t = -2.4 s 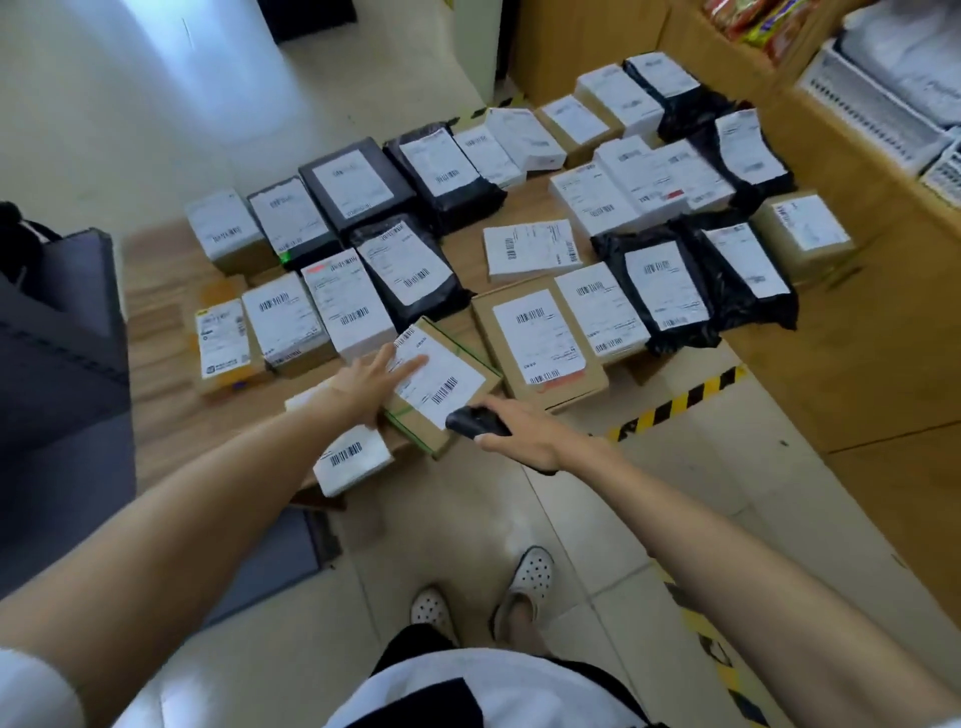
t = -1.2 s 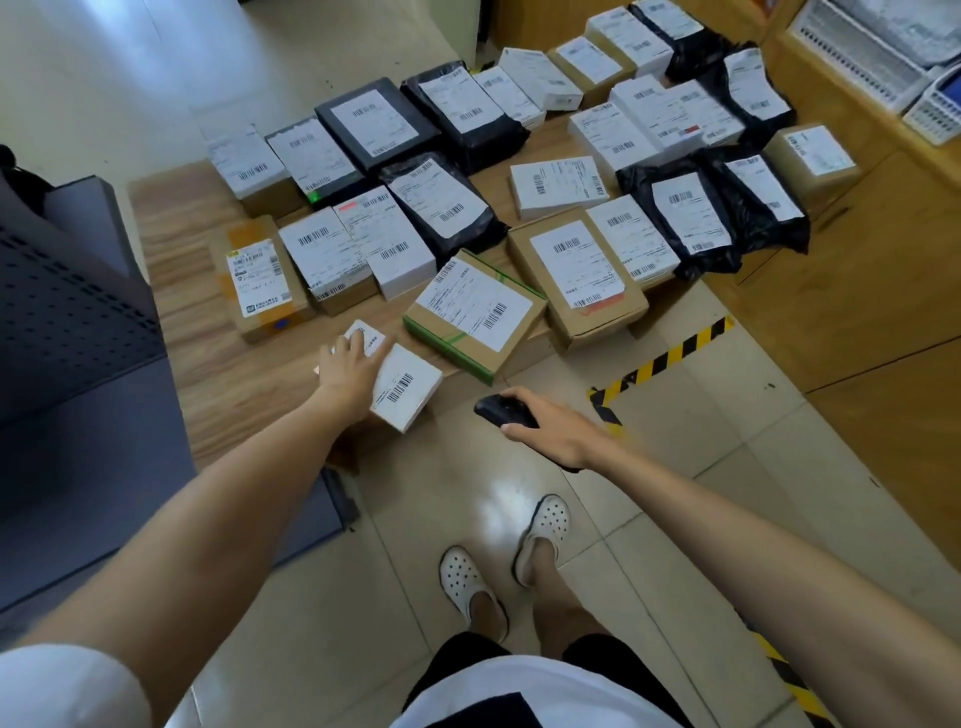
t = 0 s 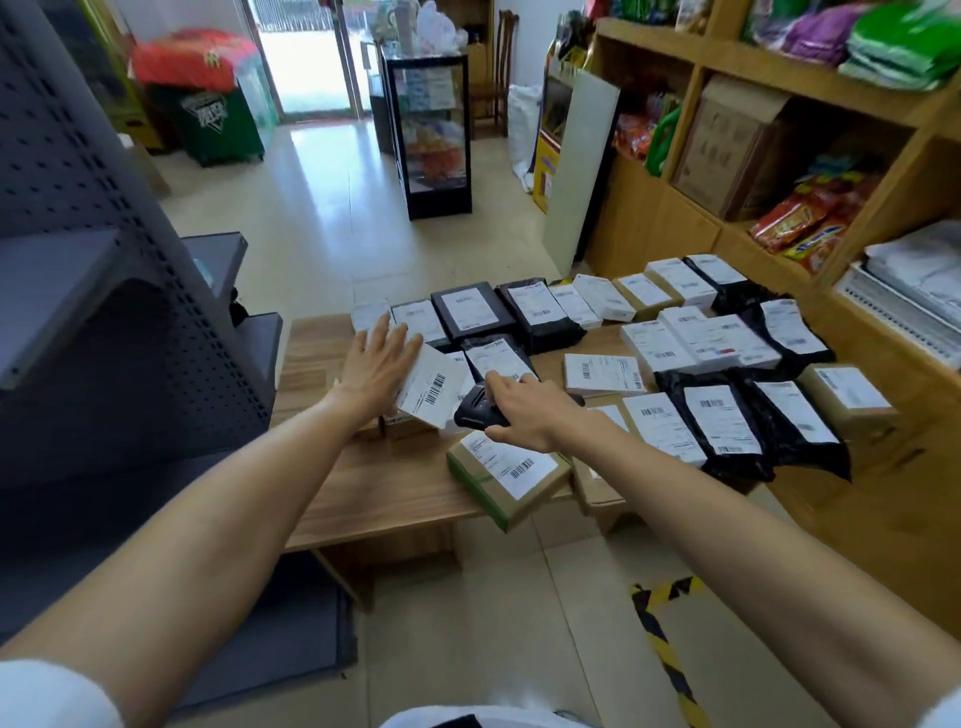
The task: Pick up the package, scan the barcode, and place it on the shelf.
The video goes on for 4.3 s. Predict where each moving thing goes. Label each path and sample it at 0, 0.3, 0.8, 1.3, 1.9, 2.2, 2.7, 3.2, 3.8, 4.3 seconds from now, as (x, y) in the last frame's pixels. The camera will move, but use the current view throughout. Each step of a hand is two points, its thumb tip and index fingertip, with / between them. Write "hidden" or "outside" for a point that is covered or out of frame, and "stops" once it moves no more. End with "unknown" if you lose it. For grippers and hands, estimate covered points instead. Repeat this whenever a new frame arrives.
black handheld barcode scanner: (486, 407) (526, 405) (500, 455) (251, 640) outside outside outside hidden hidden hidden
flat white box with barcode label: (416, 381) (452, 384) (412, 484) outside outside outside outside hidden hidden hidden
left hand: (403, 402)/(413, 333) (455, 416)/(444, 339) (418, 522)/(381, 445) outside outside outside outside unknown
right hand: (487, 427)/(496, 394) (531, 422)/(533, 389) (503, 471)/(497, 427) (251, 672)/(245, 613) outside outside outside unknown

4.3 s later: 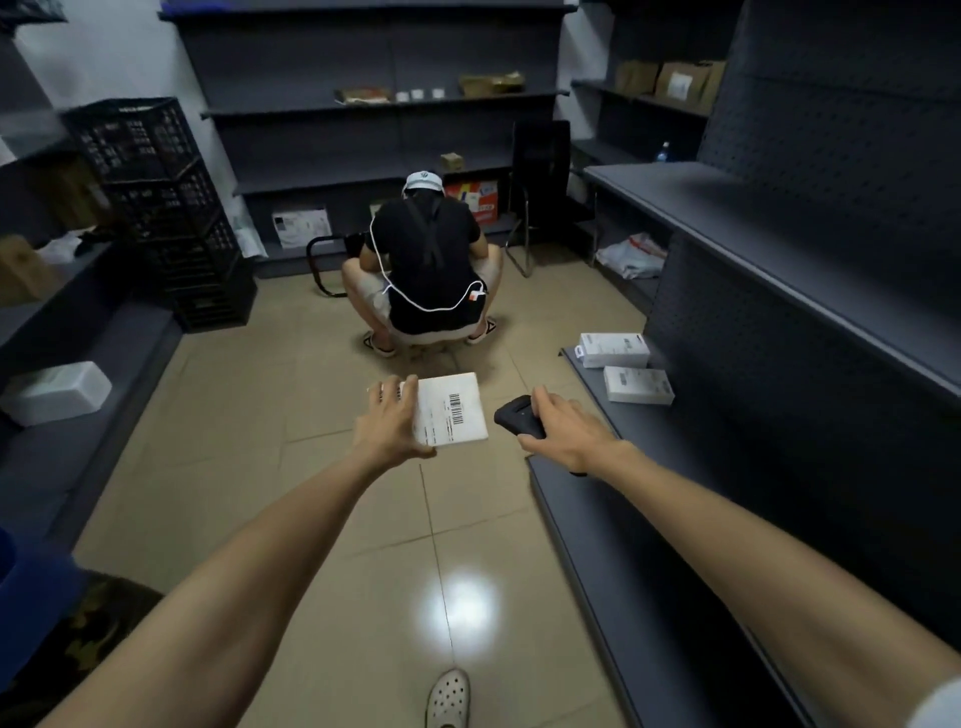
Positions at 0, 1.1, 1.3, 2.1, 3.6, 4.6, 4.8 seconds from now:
black handheld barcode scanner: (524, 419) (707, 134) (712, 151) (687, 248) hidden hidden hidden
flat white box with barcode label: (434, 411) (647, 141) (651, 144) (610, 136) hidden hidden hidden
left hand: (438, 454)/(412, 379) (663, 162)/(649, 149) (670, 167)/(657, 155) (674, 255)/(710, 230) unknown
right hand: (522, 439)/(539, 413) (694, 145)/(725, 128) (697, 159)/(733, 142) (663, 259)/(705, 248) unknown

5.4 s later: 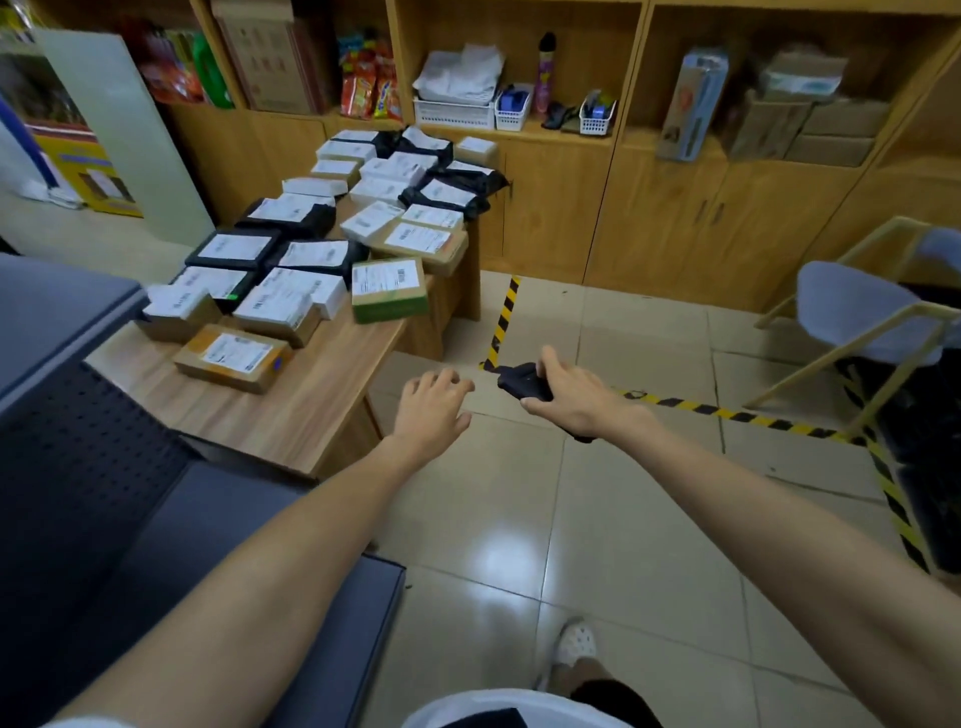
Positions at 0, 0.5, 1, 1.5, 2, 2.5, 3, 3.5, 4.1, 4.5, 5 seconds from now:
black handheld barcode scanner: (527, 384) (504, 267) (445, 247) (418, 230) (419, 231) (426, 214) (387, 167) (341, 155) (301, 163) (313, 166) (386, 275)
cardboard box with green tape: (389, 287) (389, 287) (389, 287) (390, 300) (389, 303) (388, 279) (324, 206) (283, 195) (240, 211) (265, 222) (381, 360)
left hand: (468, 410)/(469, 384) (447, 310)/(439, 294) (398, 286)/(379, 258) (386, 282)/(372, 261) (385, 286)/(370, 271) (389, 243)/(356, 254) (317, 175)/(290, 193) (282, 150)/(238, 193) (228, 179)/(198, 197) (250, 182)/(219, 208) (367, 318)/(355, 366)
right hand: (524, 399)/(540, 375) (501, 278)/(495, 255) (441, 250)/(433, 230) (415, 234)/(410, 223) (418, 235)/(417, 227) (430, 217)/(425, 208) (395, 173)/(382, 159) (350, 160)/(334, 145) (312, 166)/(296, 153) (325, 170)/(303, 153) (399, 277)/(370, 272)

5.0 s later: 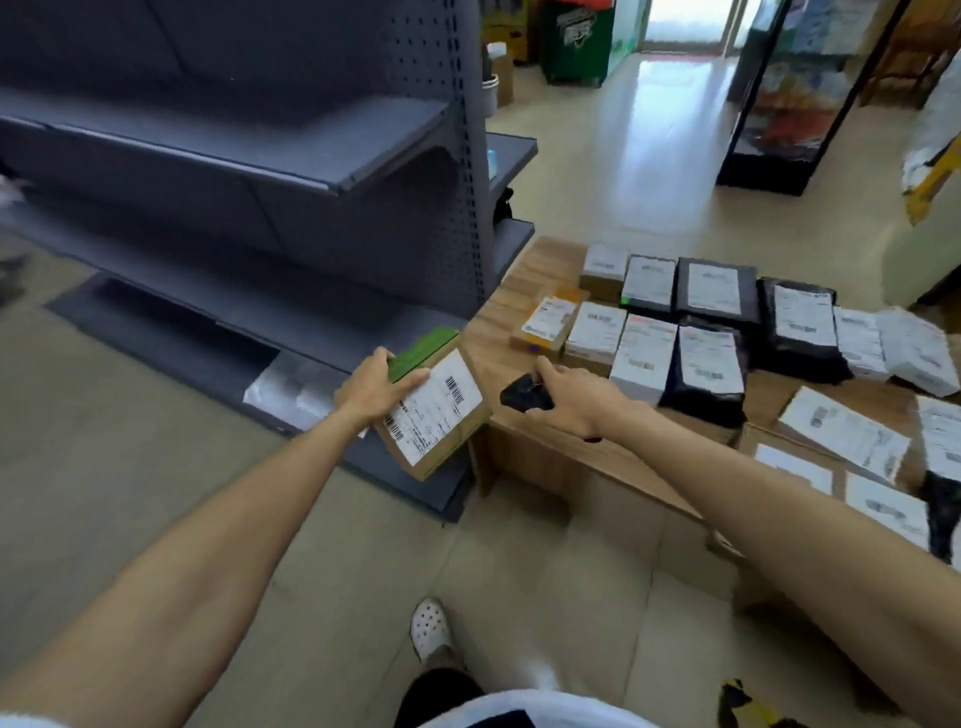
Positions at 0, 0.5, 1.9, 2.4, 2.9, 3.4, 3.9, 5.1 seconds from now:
black handheld barcode scanner: (530, 395) (178, 437) outside outside outside outside outside outside
cardboard box with green tape: (431, 404) (66, 501) outside outside outside outside outside outside
left hand: (433, 369)/(396, 370) (40, 473)/outside outside outside outside outside outside outside
right hand: (523, 409)/(536, 378) (180, 458)/(194, 420) outside outside outside outside outside outside

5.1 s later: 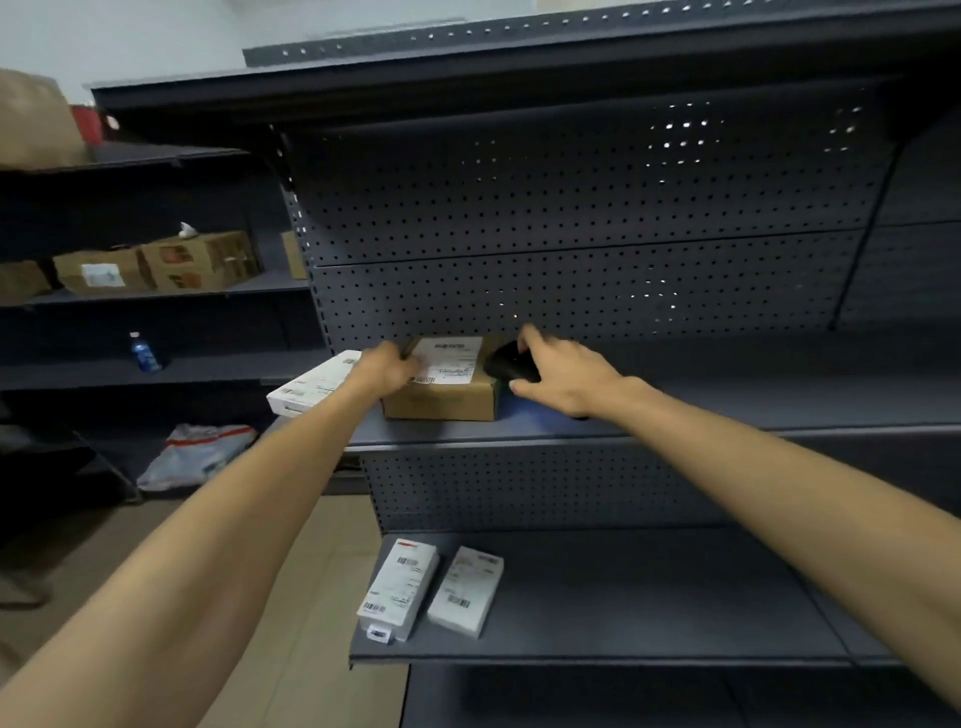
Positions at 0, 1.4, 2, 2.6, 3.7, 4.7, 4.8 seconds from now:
black handheld barcode scanner: (515, 363) hidden hidden hidden hidden outside outside

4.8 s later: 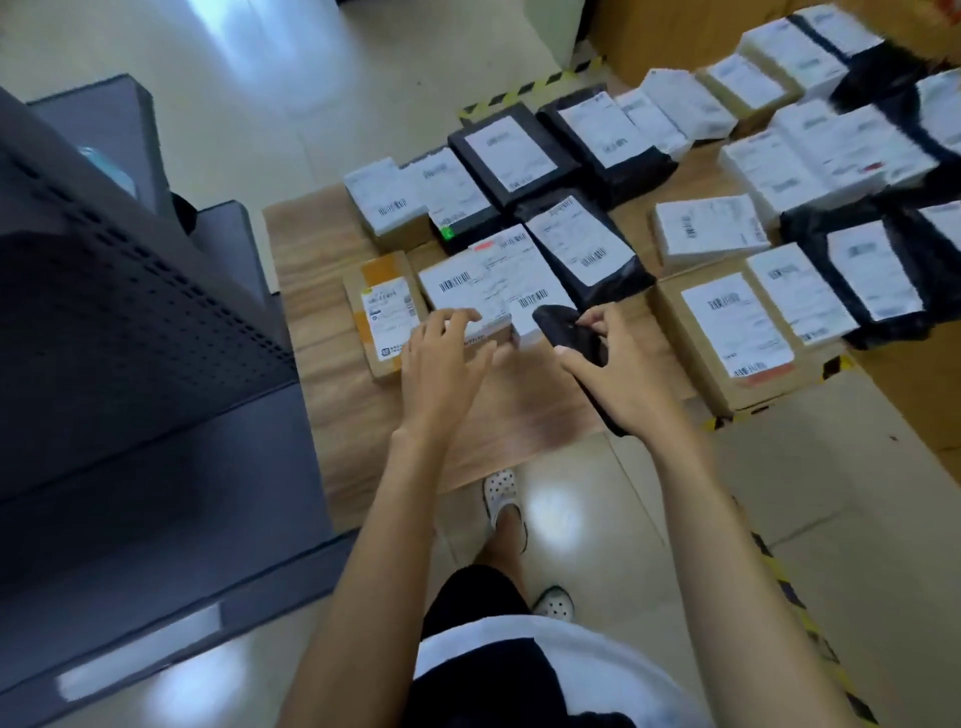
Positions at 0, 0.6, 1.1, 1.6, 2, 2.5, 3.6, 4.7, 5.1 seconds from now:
black handheld barcode scanner: (572, 338) (464, 232) (483, 229) (555, 218) (626, 201) (612, 252) outside outside hidden
cardboard box with orange tape: (387, 314) (387, 314) (363, 304) (431, 227) (478, 221) (456, 277) outside outside hidden
left hand: (489, 343)/(477, 318) (445, 352)/(398, 283) (434, 337)/(354, 289) (505, 289)/(410, 229) (561, 274)/(457, 226) (536, 338)/(444, 285) outside unknown
right hand: (557, 349)/(580, 327) (458, 242)/(470, 223) (478, 242)/(484, 222) (558, 235)/(551, 208) (625, 221)/(617, 191) (614, 261)/(603, 238) outside outside unknown

